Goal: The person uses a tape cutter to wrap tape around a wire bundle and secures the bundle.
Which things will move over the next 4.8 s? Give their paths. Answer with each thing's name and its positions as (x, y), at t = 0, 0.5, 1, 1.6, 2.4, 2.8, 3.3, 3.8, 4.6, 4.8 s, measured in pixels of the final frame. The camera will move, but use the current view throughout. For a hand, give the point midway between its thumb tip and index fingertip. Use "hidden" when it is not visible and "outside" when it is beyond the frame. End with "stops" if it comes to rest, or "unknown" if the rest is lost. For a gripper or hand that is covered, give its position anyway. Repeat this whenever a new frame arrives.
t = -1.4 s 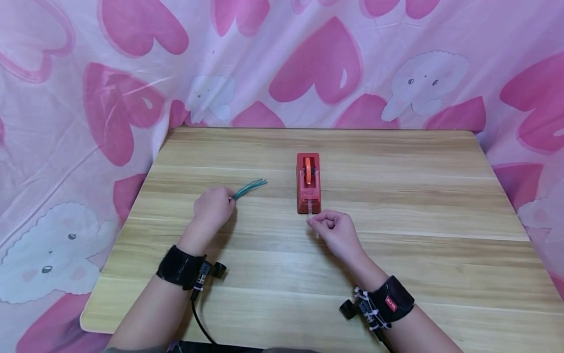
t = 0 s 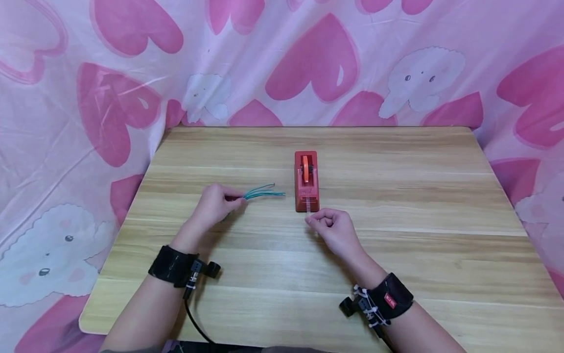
green wire bundle: (246, 197) (260, 206) (265, 217) (294, 209) (301, 206) (305, 205) stops
left hand: (244, 200) (258, 209) (265, 221) (294, 213) (304, 210) (304, 208) stops
right hand: (309, 221) (308, 220) (308, 218) (309, 216) (307, 220) (307, 220) (307, 220) (310, 219) (309, 222) (315, 204)

